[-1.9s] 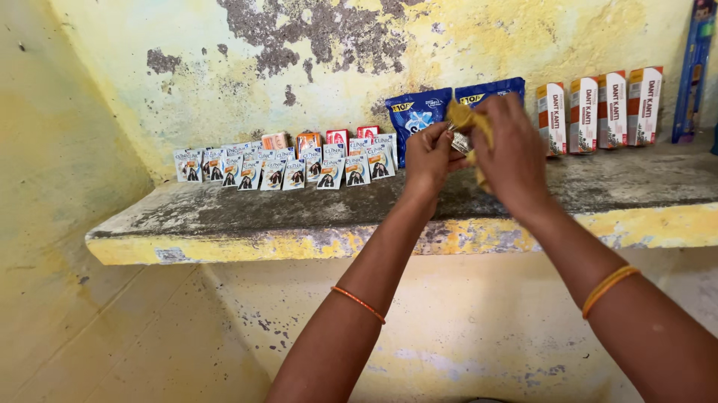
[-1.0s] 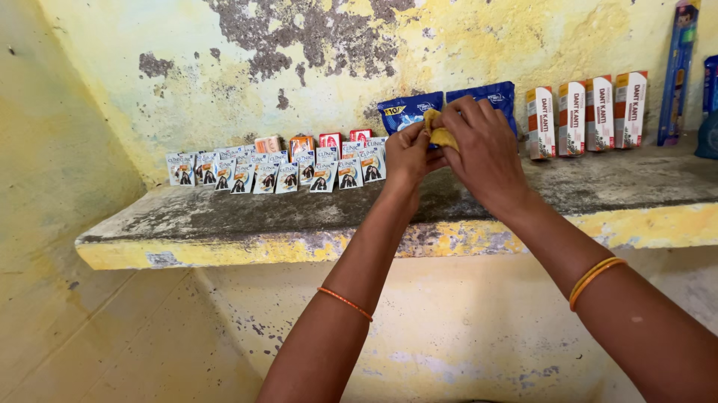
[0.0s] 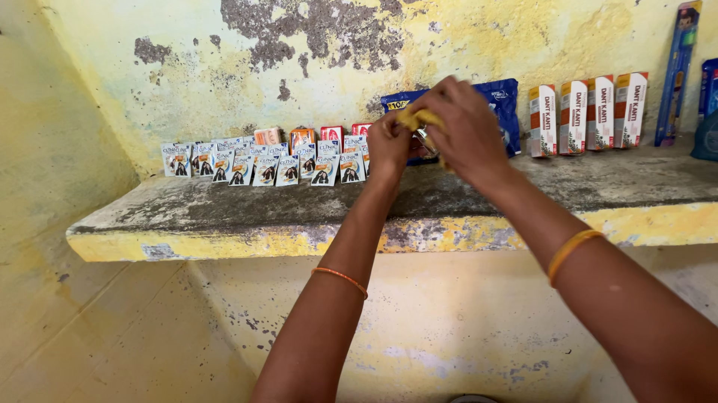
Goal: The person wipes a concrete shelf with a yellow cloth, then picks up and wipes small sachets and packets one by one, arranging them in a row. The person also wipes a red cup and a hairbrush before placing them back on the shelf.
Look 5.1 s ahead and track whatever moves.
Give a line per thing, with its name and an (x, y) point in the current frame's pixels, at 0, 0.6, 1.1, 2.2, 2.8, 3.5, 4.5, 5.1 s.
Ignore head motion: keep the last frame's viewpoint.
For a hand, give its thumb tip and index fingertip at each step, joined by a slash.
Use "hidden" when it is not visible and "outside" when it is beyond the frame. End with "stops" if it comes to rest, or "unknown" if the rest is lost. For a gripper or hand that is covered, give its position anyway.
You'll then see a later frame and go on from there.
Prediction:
yellow cloth: (421, 120) (407, 142) (403, 143) (420, 142) (418, 152) (452, 134) (426, 146) (420, 162)
white shampoo sachet: (423, 138) (397, 126) (383, 135) (410, 148) (391, 131) (408, 130) (412, 145) (391, 134)
left hand: (408, 125)/(415, 116) (393, 126)/(393, 116) (392, 139)/(394, 127) (402, 139)/(408, 129) (385, 134)/(382, 117) (394, 130)/(392, 125) (407, 140)/(413, 134) (384, 138)/(381, 127)
right hand: (426, 122)/(420, 113) (410, 153)/(408, 131) (396, 148)/(392, 123) (417, 144)/(405, 122) (407, 171)/(409, 134) (446, 106)/(453, 106) (423, 148)/(407, 121) (411, 170)/(403, 154)

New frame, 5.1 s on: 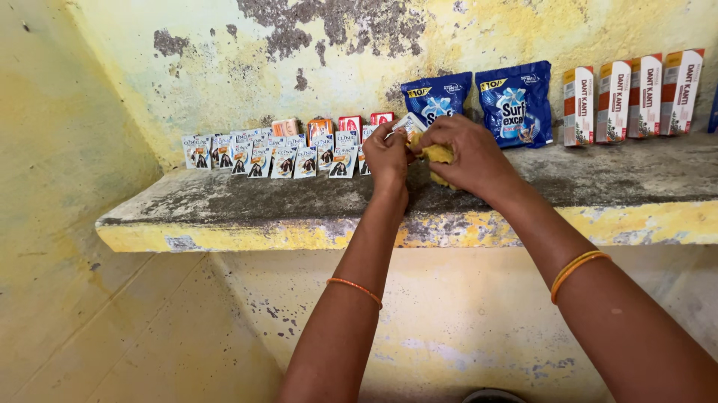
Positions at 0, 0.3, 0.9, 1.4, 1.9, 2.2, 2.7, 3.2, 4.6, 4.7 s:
yellow cloth: (439, 158) (443, 148) (441, 156) (462, 144) (458, 169) (459, 166) (461, 172) (474, 162) (437, 160) (437, 160)
white shampoo sachet: (409, 129) (420, 136) (418, 133) (414, 133) (438, 131) (437, 127) (430, 128) (416, 131) (283, 135) (258, 139)
left hand: (402, 133)/(399, 122) (410, 134)/(416, 125) (409, 134)/(411, 124) (401, 129)/(400, 121) (432, 124)/(430, 117) (429, 116)/(427, 111) (415, 121)/(415, 117) (401, 124)/(399, 119) (282, 138)/(280, 131) (256, 141)/(256, 134)
right hand: (429, 166)/(420, 149) (437, 155)/(424, 131) (431, 162)/(420, 145) (451, 131)/(452, 132) (430, 144)/(431, 131) (433, 143)/(431, 135) (431, 142)/(436, 150) (449, 110)/(463, 100) (282, 140)/(281, 134) (254, 144)/(252, 138)

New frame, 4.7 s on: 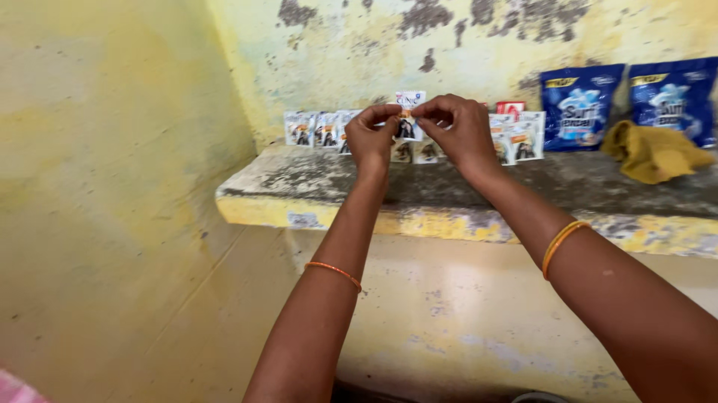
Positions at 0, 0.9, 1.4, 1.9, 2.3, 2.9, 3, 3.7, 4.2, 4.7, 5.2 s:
yellow cloth: (654, 151) (654, 151) (654, 151) (654, 151) (654, 151) (654, 151) (654, 151) (654, 151) (654, 151) (608, 147) (662, 162)
white shampoo sachet: (409, 115) (319, 126) (324, 134) stops
left hand: (396, 117)/(398, 110) (307, 138)/(312, 119) (313, 152)/(317, 128) (313, 151)/(317, 134) (317, 150)/(318, 136) (322, 150)/(320, 134) (321, 150)/(319, 132) (310, 144)/(305, 111) (413, 111)/(414, 81) (583, 103)/(593, 70) (678, 104)/(696, 75)
right hand: (417, 119)/(415, 113) (353, 145)/(325, 128) (355, 154)/(330, 137) (352, 151)/(328, 136) (351, 151)/(325, 140) (351, 150)/(329, 142) (353, 149)/(329, 139) (357, 134)/(333, 123) (468, 120)/(437, 102) (607, 161)/(608, 133) (687, 170)/(672, 142)

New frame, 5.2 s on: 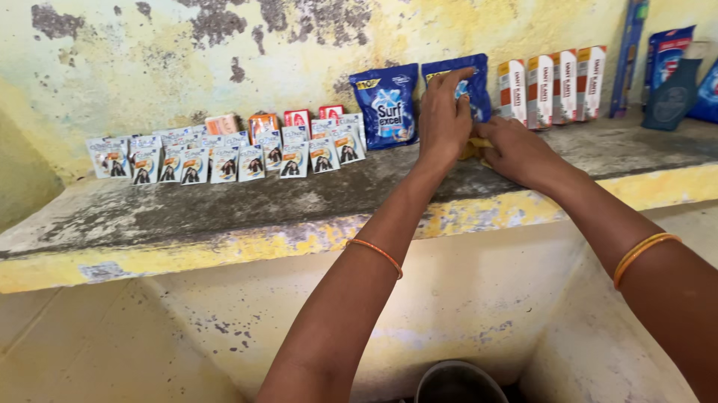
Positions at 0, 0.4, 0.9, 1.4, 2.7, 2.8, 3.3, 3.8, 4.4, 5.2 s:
yellow cloth: (477, 148) (513, 146) (482, 140) (482, 140) (482, 140) (482, 140) (482, 140) (482, 140) (499, 165) (565, 52)
red cup: hidden hidden hidden outside outside outside (619, 111) (589, 107) (540, 119) (546, 91)
left hand: (463, 98)/(469, 72) (507, 85)/(510, 68) outside outside outside outside (629, 147)/(605, 96) (589, 144)/(584, 84) (504, 141)/(554, 110) (562, 95)/(526, 85)
right hand: (484, 155)/(471, 132) (506, 151)/(509, 113) (712, 135)/outside outside outside outside (643, 94)/(646, 80) (628, 103)/(623, 77) (504, 162)/(508, 133) (611, 72)/(592, 38)

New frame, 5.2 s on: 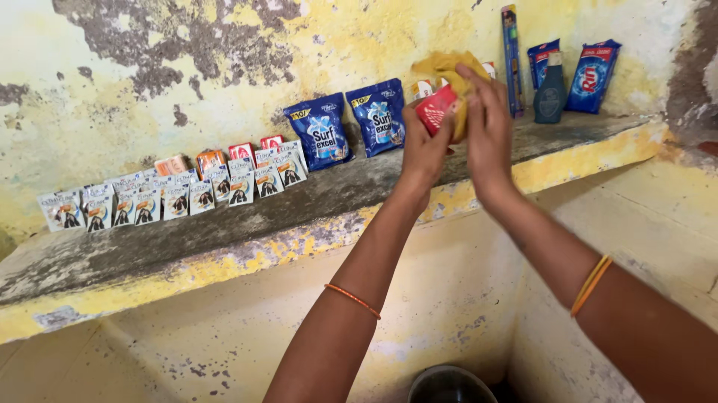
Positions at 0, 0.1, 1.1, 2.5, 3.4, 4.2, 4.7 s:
yellow cloth: (452, 78) (454, 75) (451, 127) (430, 128) (394, 147) (387, 137) (384, 138)
red cup: (436, 111) (431, 105) (436, 150) (402, 145) (354, 156) (356, 154) (358, 152)
left hand: (453, 112)/(432, 107) (450, 97)/(430, 105) (445, 173)/(429, 122) (419, 168)/(402, 119) (364, 165)/(365, 123) (367, 176)/(369, 130) (372, 174)/(368, 127)
right hand: (473, 92)/(459, 68) (466, 113)/(463, 81) (448, 132)/(458, 117) (435, 129)/(437, 113) (400, 154)/(394, 149) (380, 166)/(379, 163) (386, 167)/(385, 164)

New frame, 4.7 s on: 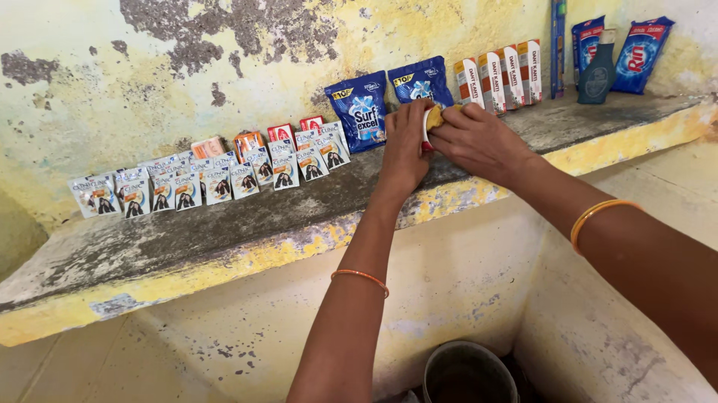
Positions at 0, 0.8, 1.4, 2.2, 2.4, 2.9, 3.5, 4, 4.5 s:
yellow cloth: (435, 116) (438, 121) (473, 108) (446, 137) (464, 146) (434, 137) (427, 153) (405, 150) (405, 150)
red cup: (427, 130) (433, 133) (423, 117) (439, 131) (432, 123) (410, 115) (421, 88) (513, 101) (569, 101)
left hand: (429, 153)/(432, 104) (430, 155)/(441, 107) (433, 143)/(418, 93) (432, 151)/(446, 103) (435, 149)/(431, 97) (428, 133)/(406, 99) (448, 107)/(403, 67) (527, 121)/(498, 76) (571, 112)/(546, 79)
right hand: (449, 146)/(446, 143) (448, 148)/(443, 144) (497, 97)/(484, 93) (450, 122)/(446, 131) (482, 114)/(469, 123) (437, 109)/(427, 84) (435, 113)/(426, 99) (505, 129)/(533, 74) (561, 125)/(588, 76)

